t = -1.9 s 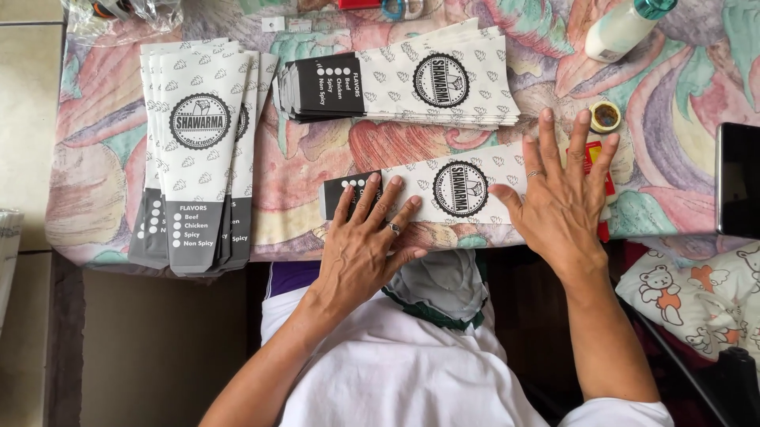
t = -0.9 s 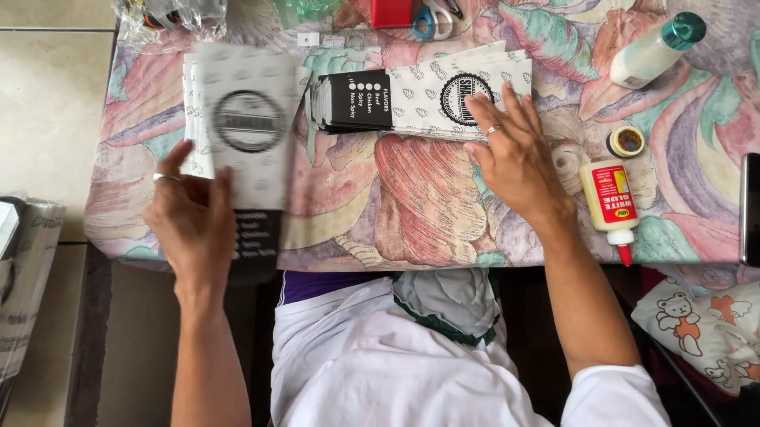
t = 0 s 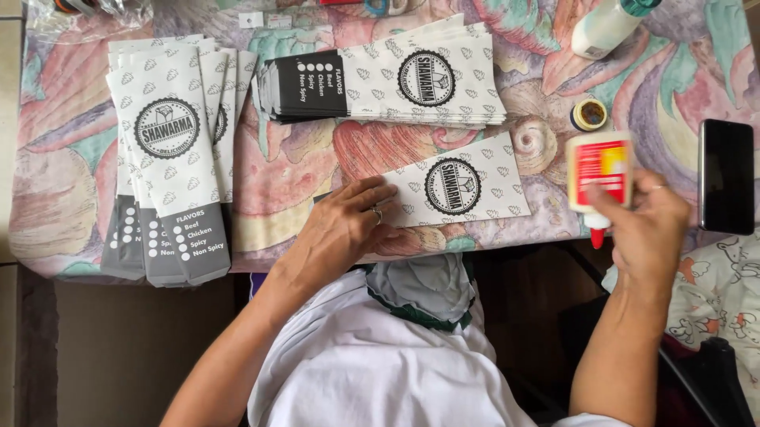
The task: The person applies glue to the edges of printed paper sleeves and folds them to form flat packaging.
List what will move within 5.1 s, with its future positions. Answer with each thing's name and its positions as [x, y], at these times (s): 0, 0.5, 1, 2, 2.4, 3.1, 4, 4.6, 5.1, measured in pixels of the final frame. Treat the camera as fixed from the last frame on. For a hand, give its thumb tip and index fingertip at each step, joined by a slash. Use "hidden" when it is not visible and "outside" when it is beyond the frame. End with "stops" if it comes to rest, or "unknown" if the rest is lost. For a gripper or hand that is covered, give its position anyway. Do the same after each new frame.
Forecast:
white glue bottle with red nozzle: [598, 178] [563, 209] [604, 205] [380, 214] [615, 168] [580, 173] stops
printed shawarma paper sleeve: [424, 192] [429, 188] [425, 188] [424, 178] [421, 191] [422, 191] [425, 191] [421, 192] [399, 215]
left hand: [396, 226]/[382, 217] [383, 187]/[373, 192] [378, 183]/[368, 187] [375, 170]/[372, 175] [389, 225]/[383, 215] [394, 229]/[405, 205] [390, 272]/[401, 216] [439, 255]/[416, 179] [384, 245]/[381, 251]
right hand: [588, 190]/[611, 168] [550, 213]/[588, 203] [591, 208]/[636, 204] [375, 232]/[398, 208] [631, 160]/[657, 171] [470, 214]/[466, 210] [449, 213]/[452, 144] [448, 226]/[462, 139] [465, 124]/[476, 91]

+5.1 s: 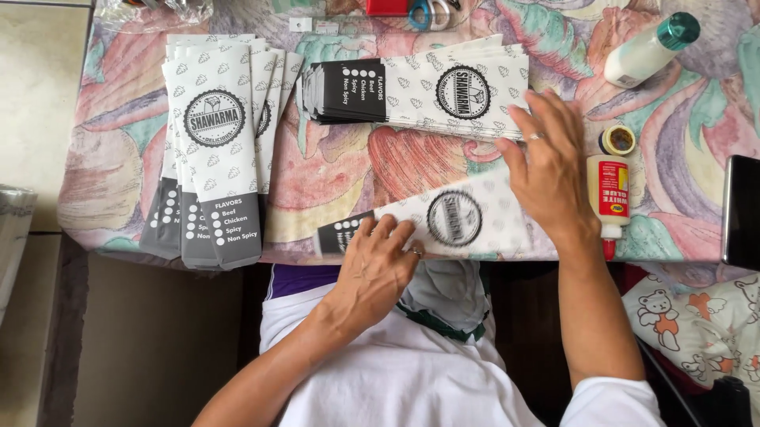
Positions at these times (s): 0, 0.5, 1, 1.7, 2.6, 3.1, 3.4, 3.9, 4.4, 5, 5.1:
white glue bottle with red nozzle: [609, 196] [609, 196] [605, 200] [577, 236] [535, 231] [402, 221] [580, 211] [600, 197] stops
printed shawarma paper sleeve: [425, 222] [221, 130] [249, 141] stops
printed shawarma paper sleeve: [432, 91] [447, 181] [452, 205] [453, 202] [449, 198] [458, 193] [449, 201] stops
left hand: [410, 249]/[406, 255] [193, 140]/[169, 132] [431, 241]/[427, 218] [421, 201]/[399, 217] [411, 188]/[393, 202] [413, 184]/[402, 192] [409, 210]/[407, 201] [435, 225]/[433, 190] [435, 225]/[431, 193] [409, 243]/[383, 188] [389, 247]/[348, 188]
right hand: [498, 140]/[511, 110] [499, 190]/[491, 183] [590, 205]/[647, 176] [560, 240]/[592, 227] [520, 240]/[553, 231] [393, 236]/[415, 221] [587, 225]/[612, 212] [613, 186]/[627, 166] [484, 216]/[478, 191] [466, 222]/[495, 157] [464, 224]/[493, 157]

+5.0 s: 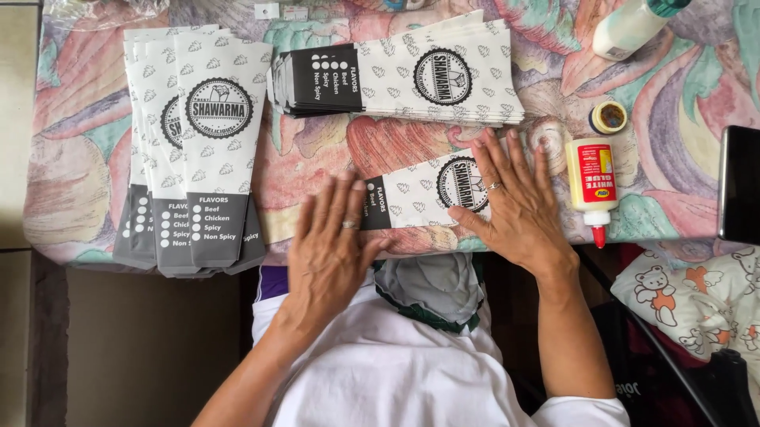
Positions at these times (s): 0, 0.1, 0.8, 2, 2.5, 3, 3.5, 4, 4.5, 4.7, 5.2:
white glue bottle with red nozzle: [593, 179] [593, 179] [593, 179] [593, 179] [687, 180] [620, 198] [601, 198] [546, 203] [403, 207] [411, 201] [591, 167]
printed shawarma paper sleeve: [433, 191] [433, 191] [433, 193] [210, 154] stops
printed shawarma paper sleeve: [411, 78] [411, 78] [411, 78] [433, 182] [434, 180] [435, 179] [435, 181] [435, 180] [447, 171] [441, 163] [424, 170]
left hand: [391, 238]/[361, 182] [371, 243]/[323, 184] [426, 243]/[439, 206] [405, 218]/[390, 211] [394, 209]/[402, 207] [402, 193]/[392, 189] [403, 180]/[388, 181] [399, 179]/[382, 182] [396, 172]/[391, 175] [389, 169]/[387, 176] [365, 213]/[369, 201]
right hand: [449, 212]/[477, 142] [448, 214]/[475, 141] [513, 192]/[527, 139] [596, 187]/[621, 154] [673, 198]/[695, 172] [604, 207]/[640, 194] [590, 200]/[633, 182] [536, 206]/[566, 197] [396, 222]/[422, 205] [400, 220]/[426, 193] [596, 157]/[623, 137]

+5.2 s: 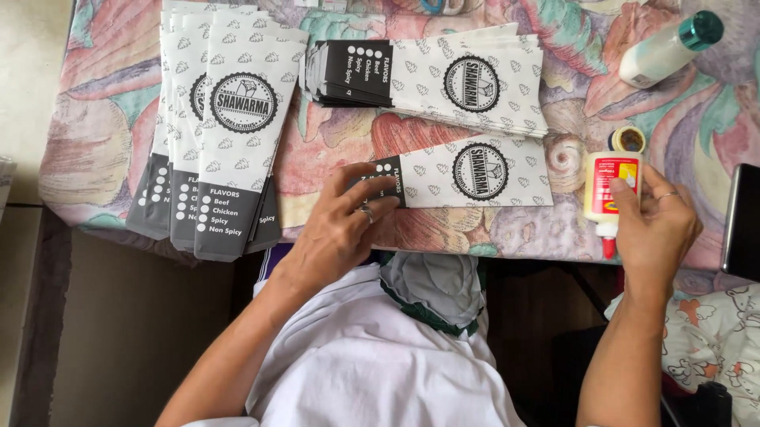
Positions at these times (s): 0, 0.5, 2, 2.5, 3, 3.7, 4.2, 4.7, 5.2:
printed shawarma paper sleeve: [450, 176] [450, 176] [446, 178] [447, 180] [444, 181] [415, 206] [419, 205] [380, 194] [234, 123]
printed shawarma paper sleeve: [442, 79] [442, 79] [442, 79] [442, 79] [442, 79] [442, 79] [442, 79] [440, 81] [447, 183]
left hand: [391, 211]/[397, 199] [366, 211]/[377, 199] [367, 219]/[399, 203] [368, 216]/[399, 207] [449, 207]/[422, 155] [408, 220]/[407, 167] [424, 234]/[398, 163] [331, 208]/[316, 216] [313, 166]/[337, 147]
right hand: [617, 182]/[646, 165] [530, 206]/[523, 203] [496, 243]/[486, 211] [458, 205]/[474, 145] [458, 219]/[475, 143] [435, 255]/[437, 173] [535, 205]/[557, 161] [501, 148]/[484, 87] [531, 223]/[497, 195]

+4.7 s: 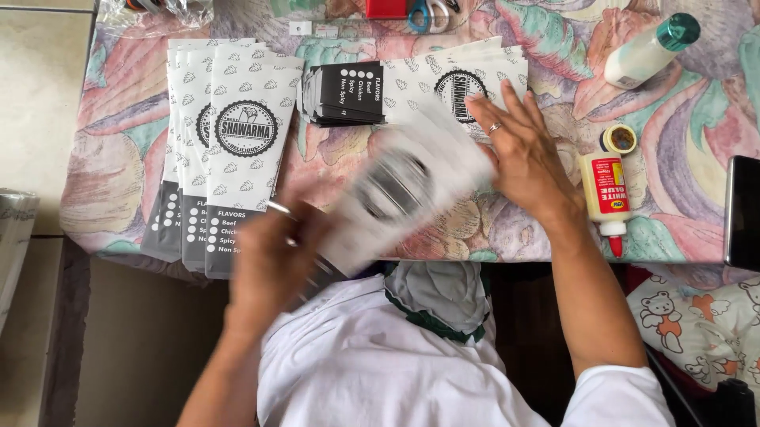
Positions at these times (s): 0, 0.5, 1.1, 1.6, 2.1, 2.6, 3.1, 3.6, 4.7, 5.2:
white glue bottle with red nozzle: [607, 192] [607, 192] [669, 192] [549, 210] [622, 217] [496, 213] [411, 204] [598, 186] [590, 186] [590, 186]
printed shawarma paper sleeve: [378, 205] [237, 147] stops
printed shawarma paper sleeve: [430, 95] [442, 191] [447, 192] [449, 188] [451, 187] [449, 183] [451, 172] [441, 192] stops
left hand: [331, 221]/[317, 230] [312, 182]/[334, 163] [404, 221]/[407, 206] [392, 182]/[389, 184] [393, 181]/[364, 190] [390, 178]/[380, 182] [386, 170]/[384, 175] [394, 224]/[397, 202] [363, 230]/[368, 223] [348, 227]/[378, 210]
right hand: [493, 154]/[470, 98] [526, 226]/[490, 200] [649, 204]/[684, 197] [524, 226]/[564, 210] [603, 218]/[648, 204] [471, 226]/[506, 210] [393, 226]/[418, 203] [596, 183]/[617, 160] [518, 216]/[512, 216] [508, 220]/[502, 221]

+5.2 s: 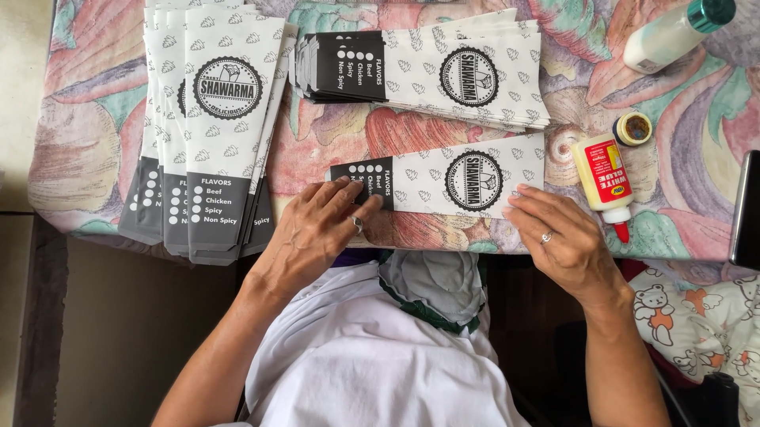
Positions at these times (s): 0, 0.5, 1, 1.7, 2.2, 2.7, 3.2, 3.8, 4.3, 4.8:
white glue bottle with red nozzle: [603, 177] [603, 177] [603, 177] [603, 177] [603, 177] [603, 177] [603, 177] [603, 177] [605, 175] [689, 210]
printed shawarma paper sleeve: [443, 183] [443, 183] [442, 183] [441, 183] [443, 185] [441, 187] [419, 217] [225, 130] stops
printed shawarma paper sleeve: [437, 74] [437, 74] [437, 74] [437, 74] [437, 74] [437, 74] [437, 74] [445, 99] [448, 184] [450, 181]
left hand: [344, 212]/[376, 195] [361, 223]/[360, 229] [351, 215]/[363, 210] [340, 194]/[327, 194] [407, 209]/[408, 165] [427, 242]/[424, 194] [400, 244]/[393, 235] [205, 143]/[171, 125] [399, 220]/[407, 193] [395, 197]/[399, 196]
right hand: [515, 211]/[508, 211] [463, 207]/[465, 199] [450, 218]/[466, 143] [451, 219]/[465, 143] [470, 232]/[485, 140] [480, 219]/[542, 137] [551, 218]/[571, 180] [486, 134]/[477, 121] [589, 192]/[626, 159] [681, 217]/[704, 199]

